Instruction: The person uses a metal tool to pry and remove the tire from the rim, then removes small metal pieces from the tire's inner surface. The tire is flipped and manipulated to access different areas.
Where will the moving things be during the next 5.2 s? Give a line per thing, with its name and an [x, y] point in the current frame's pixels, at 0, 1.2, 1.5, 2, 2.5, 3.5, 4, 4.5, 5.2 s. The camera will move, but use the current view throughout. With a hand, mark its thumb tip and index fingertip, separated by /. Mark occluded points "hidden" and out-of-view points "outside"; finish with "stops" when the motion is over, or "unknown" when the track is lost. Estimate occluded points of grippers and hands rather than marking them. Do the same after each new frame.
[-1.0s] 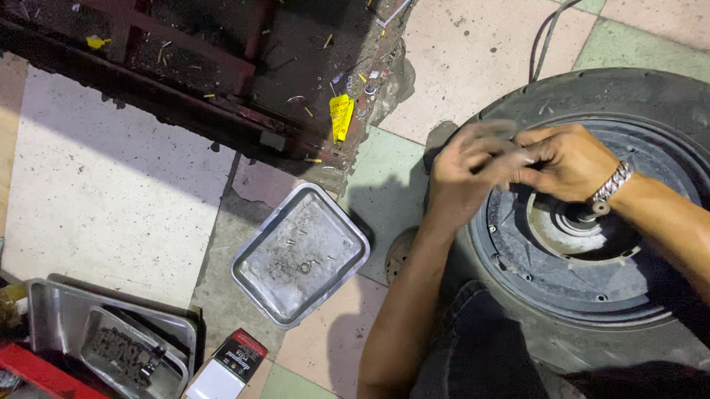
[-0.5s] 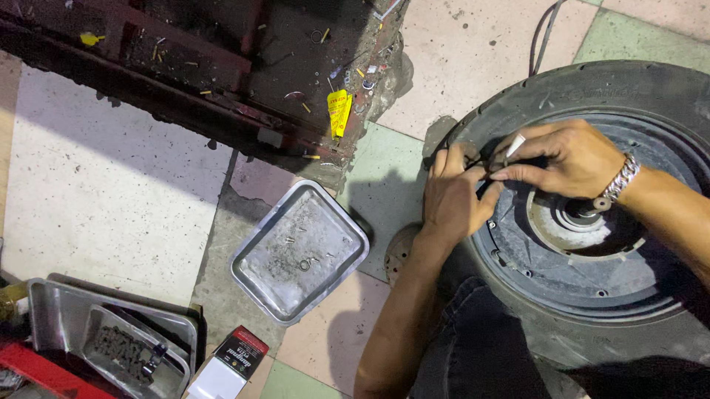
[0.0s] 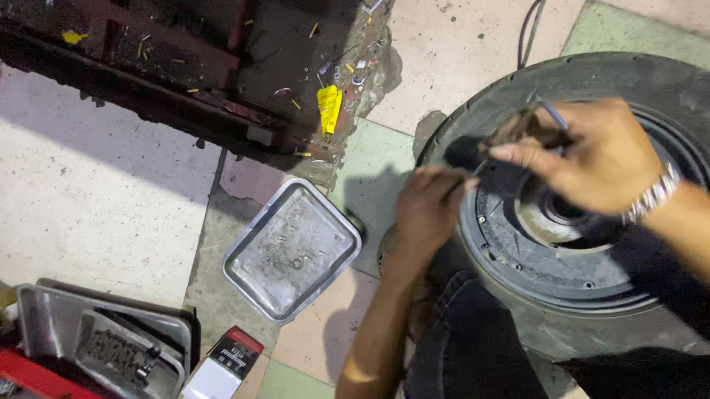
small metal hand tool: [549, 117] [472, 176] [470, 175] [466, 174] [451, 181] [458, 186] [461, 189] [465, 192] [470, 196]
left hand: [461, 191]/[456, 179] [485, 191]/[474, 172] [464, 154]/[453, 154] [487, 182]/[482, 174] [445, 159]/[462, 176] [478, 165]/[468, 174] [460, 188]/[482, 172] [468, 171]/[465, 163] [470, 196]/[476, 178]
right hand: [510, 155]/[507, 144] [478, 183]/[473, 167] [473, 187]/[470, 176] [479, 191]/[467, 183] [466, 193]/[462, 185] [476, 201]/[481, 194] [474, 199]/[469, 196] [467, 202]/[471, 198] [478, 208]/[469, 198]

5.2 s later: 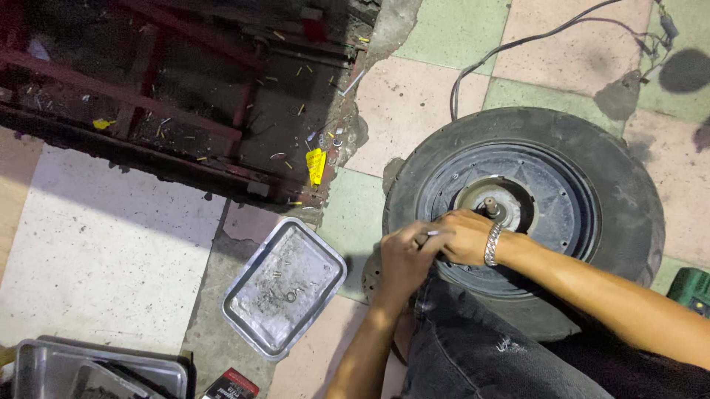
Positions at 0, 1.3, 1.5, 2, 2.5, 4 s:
small metal hand tool: [430, 234] [416, 229] [421, 225] [422, 225] [419, 229] [420, 244]
left hand: [427, 231]/[431, 217] [413, 219]/[431, 225] [408, 231]/[425, 227] [431, 230]/[424, 226] [430, 231]/[416, 227] [402, 227]/[409, 232]
right hand: [441, 245]/[433, 237] [440, 239]/[435, 233] [438, 237]/[425, 226] [434, 237]/[427, 226] [432, 236]/[425, 226] [422, 262]/[423, 250]

